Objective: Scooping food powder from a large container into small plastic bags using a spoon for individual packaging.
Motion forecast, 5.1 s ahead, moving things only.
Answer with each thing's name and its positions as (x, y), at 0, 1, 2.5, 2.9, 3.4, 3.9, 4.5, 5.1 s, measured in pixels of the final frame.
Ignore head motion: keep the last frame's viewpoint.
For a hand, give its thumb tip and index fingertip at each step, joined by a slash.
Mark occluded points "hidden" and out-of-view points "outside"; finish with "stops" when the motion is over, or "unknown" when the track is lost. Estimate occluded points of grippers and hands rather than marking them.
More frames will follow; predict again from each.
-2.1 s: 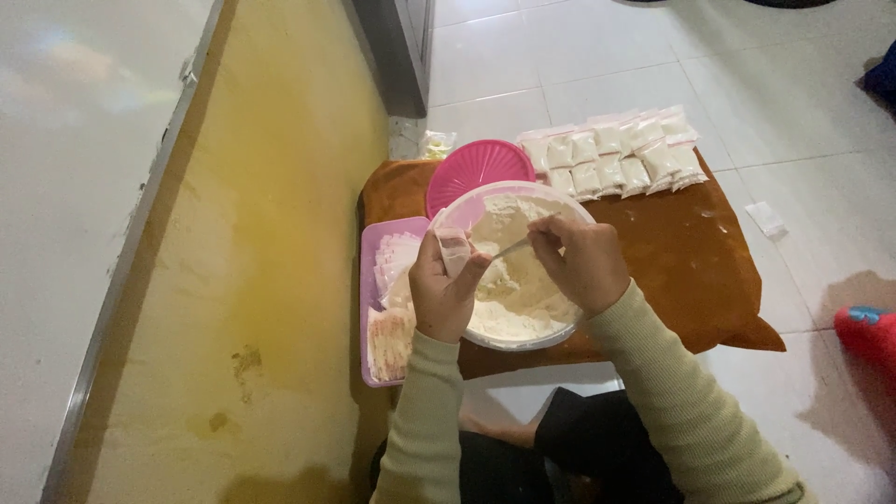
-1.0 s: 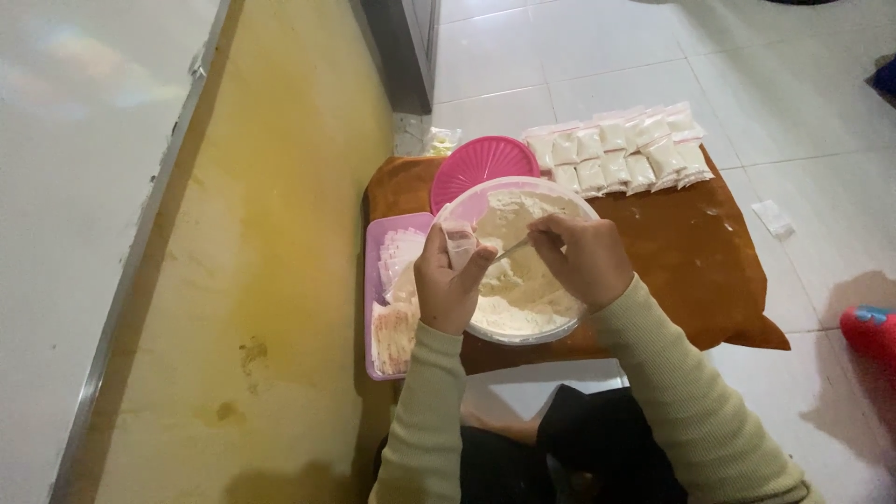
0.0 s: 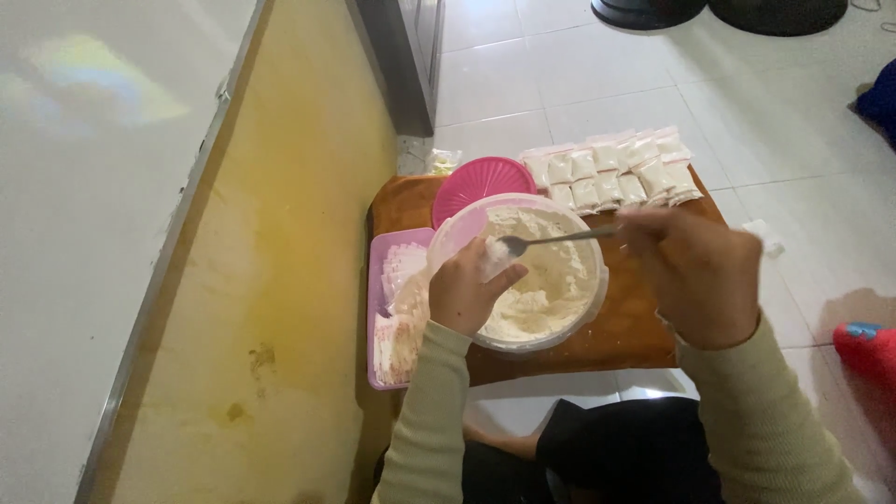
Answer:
long metal spoon: (568, 238) (525, 246) (515, 261) (518, 254) (550, 236) (579, 225) (567, 222) (506, 257)
small clear zip bag: (494, 258) (477, 256) (467, 256) (465, 257) (474, 254) (494, 258) (471, 253) (453, 256)
left hand: (524, 270)/(485, 244) (513, 254)/(476, 263) (499, 248)/(478, 247) (499, 247)/(474, 247) (506, 253)/(482, 254) (520, 265)/(486, 245) (500, 252)/(477, 243) (483, 256)/(465, 234)
right hand: (628, 230)/(632, 219) (537, 235)/(538, 235) (524, 261)/(523, 252) (533, 244)/(532, 240) (600, 223)/(591, 209) (654, 201)/(662, 194) (628, 225)/(636, 214) (519, 252)/(514, 248)

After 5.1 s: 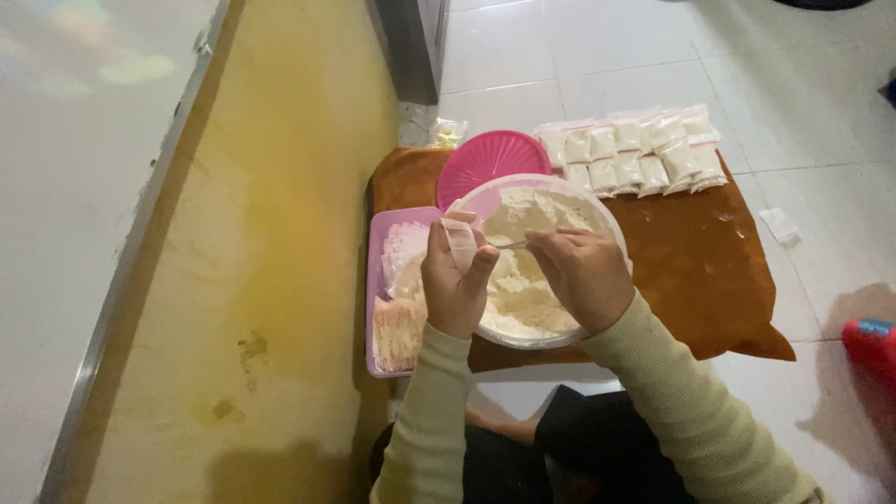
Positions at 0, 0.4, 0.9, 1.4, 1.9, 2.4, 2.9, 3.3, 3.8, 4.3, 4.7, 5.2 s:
long metal spoon: (518, 245) (518, 249) (528, 244) (622, 208) (581, 246) (598, 217) (523, 240) (519, 246) (526, 247) (529, 245) (558, 233) (641, 212)
small clear zip bag: (461, 244) (461, 243) (465, 243) (506, 249) (508, 253) (491, 244) (475, 242) (476, 243) (478, 245) (475, 245) (476, 242) (513, 251)
left hand: (494, 246)/(474, 219) (494, 247)/(473, 223) (496, 241)/(481, 232) (539, 264)/(496, 238) (543, 269)/(504, 244) (526, 248)/(493, 239) (515, 240)/(486, 236) (517, 246)/(490, 232) (517, 247)/(490, 235) (516, 241)/(489, 235) (512, 238)/(486, 236) (541, 269)/(500, 231)
right hand: (533, 239)/(527, 235) (534, 251)/(530, 242) (546, 234)/(546, 229) (695, 189)/(696, 174) (623, 239)/(635, 239) (668, 215)/(683, 214) (530, 239)/(529, 237) (531, 248)/(524, 241) (538, 246)/(539, 242) (544, 239)/(547, 238) (600, 222)/(599, 211) (717, 193)/(724, 183)

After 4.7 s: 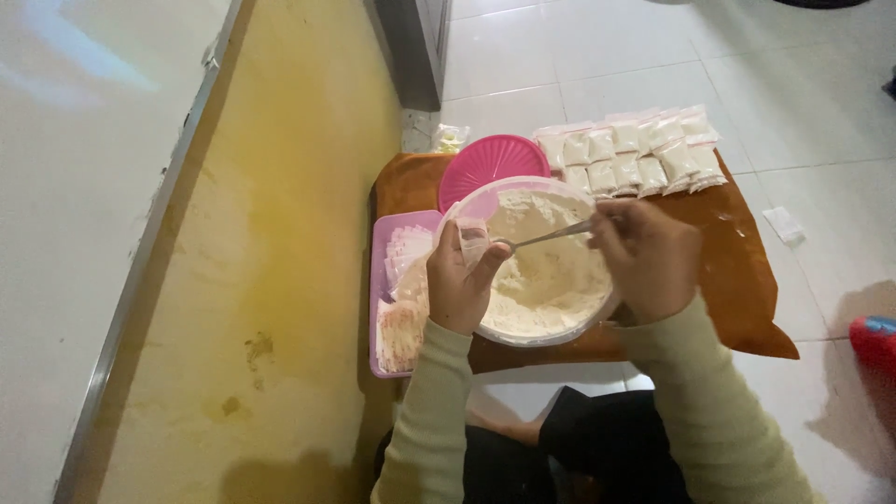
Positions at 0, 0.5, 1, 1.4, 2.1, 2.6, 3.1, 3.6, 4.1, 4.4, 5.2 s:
long metal spoon: (556, 234) (636, 212) (581, 241) (585, 235) (520, 247) (523, 247) (551, 235) (626, 213) (571, 250) (571, 225) (524, 250)
small clear zip bag: (475, 244) (512, 253) (511, 257) (503, 252) (478, 245) (473, 244) (476, 244) (511, 251) (504, 252) (478, 240) (474, 243)
left hand: (509, 239)/(485, 238) (540, 270)/(499, 234) (546, 273)/(509, 257) (540, 263)/(499, 242) (520, 243)/(485, 239) (514, 243)/(483, 244) (510, 235)/(483, 237) (538, 264)/(500, 243) (542, 261)/(500, 234) (507, 239)/(487, 222) (515, 242)/(482, 246)
right hand: (597, 222)/(596, 211) (710, 192)/(717, 181) (634, 232)/(639, 215) (648, 238)/(660, 257) (522, 247)/(522, 242) (533, 245)/(537, 240) (594, 223)/(591, 208) (699, 195)/(706, 190) (624, 268)/(628, 263) (629, 227)/(628, 210) (530, 249)/(535, 245)

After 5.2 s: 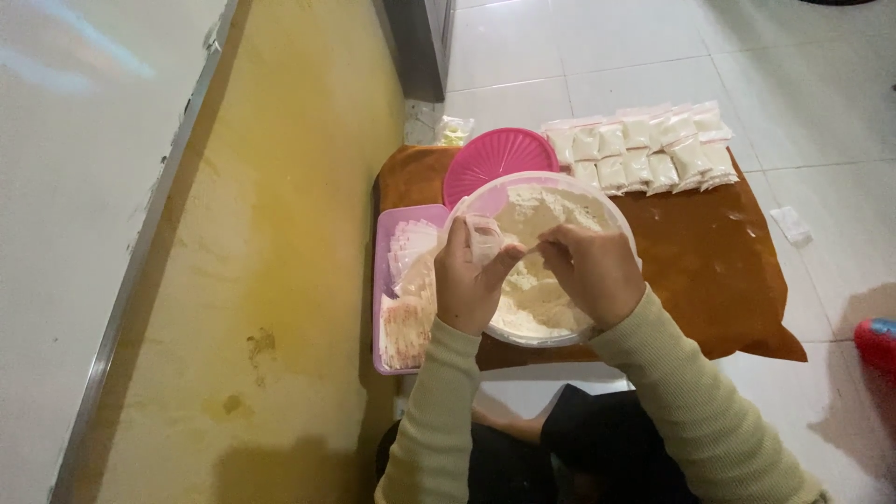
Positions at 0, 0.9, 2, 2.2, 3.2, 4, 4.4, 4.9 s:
long metal spoon: (533, 249) (642, 216) (589, 232) (540, 247) (536, 241) (532, 251) (557, 239) (633, 208)
small clear zip bag: (484, 242) (516, 250) (488, 238) (486, 241) (483, 239) (485, 239) (489, 240) (513, 247)
left hand: (528, 242)/(492, 245) (548, 263)/(507, 239) (519, 238)/(495, 218) (520, 237)/(495, 225) (524, 240)/(491, 234) (528, 240)/(493, 236) (528, 237)/(495, 237) (545, 262)/(500, 235)
right hand: (539, 248)/(545, 244) (719, 197)/(728, 189) (643, 235)/(644, 213) (550, 240)/(551, 239) (550, 235)/(549, 233) (546, 247)/(545, 245) (580, 232)/(583, 227) (707, 190)/(722, 183)

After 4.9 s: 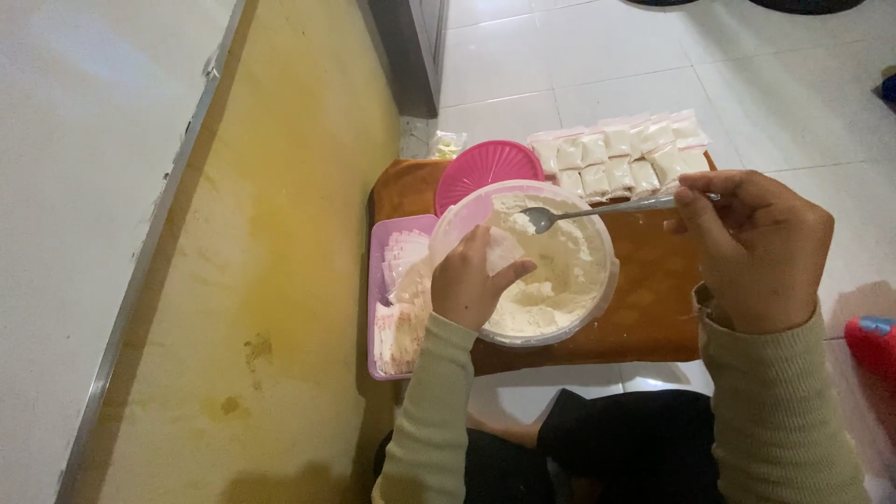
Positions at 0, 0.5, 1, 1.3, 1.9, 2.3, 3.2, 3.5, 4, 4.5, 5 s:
long metal spoon: (613, 209) (564, 247) (556, 238) (532, 242) (534, 239) (531, 250) (523, 247) (524, 249) (529, 241) (615, 209) (575, 228)
small clear zip bag: (503, 251) (498, 250) (486, 243) (485, 244) (486, 241) (487, 245) (474, 243) (472, 245) (471, 246) (499, 252) (505, 255)
left hand: (533, 264)/(490, 239) (535, 258)/(496, 243) (518, 235)/(489, 233) (524, 243)/(486, 226) (529, 246)/(482, 235) (531, 244)/(486, 242) (511, 241)/(479, 240) (509, 239)/(476, 242) (508, 240)/(475, 242) (534, 261)/(492, 244) (540, 268)/(501, 252)
right hand: (681, 190)/(694, 183) (605, 254)/(614, 258) (591, 225)/(591, 220) (543, 233)/(545, 230) (539, 237)/(544, 234) (534, 255)/(531, 251) (543, 236)/(541, 233) (536, 242)/(536, 239) (550, 228)/(550, 226) (682, 190)/(683, 181) (636, 212)/(636, 195)

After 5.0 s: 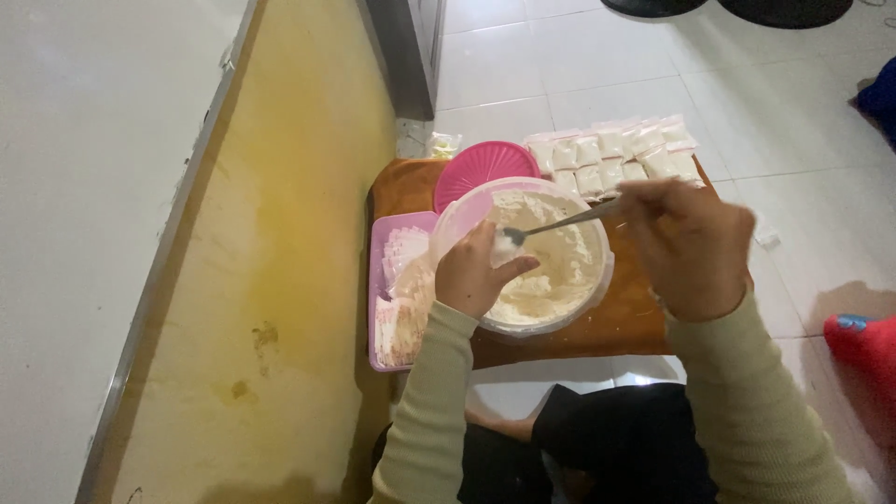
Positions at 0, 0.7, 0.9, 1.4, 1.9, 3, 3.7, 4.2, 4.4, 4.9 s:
long metal spoon: (571, 220) (587, 203) (550, 232) hidden hidden hidden hidden hidden hidden (555, 231)
small clear zip bag: (504, 249) (486, 235) (487, 238) (486, 239) (487, 240) (489, 241) (489, 241) (489, 241) (487, 239) (476, 235)
left hand: (538, 261)/(500, 246) (511, 234)/(489, 222) (513, 236)/(497, 229) (528, 241)/(488, 234) (532, 242)/(490, 237) (530, 243)/(492, 238) (530, 241)/(492, 240) (528, 241)/(492, 240) (528, 238)/(490, 238) (510, 224)/(479, 235)
right hand: (628, 204)/(628, 188) (654, 201)/(675, 195) (572, 217)/(574, 222) (512, 247)/(519, 254) (516, 260)/(523, 265) (517, 258)/(534, 266) (519, 259)/(534, 267) (517, 259)/(532, 266) (526, 253)/(527, 255) (589, 227)/(585, 223)

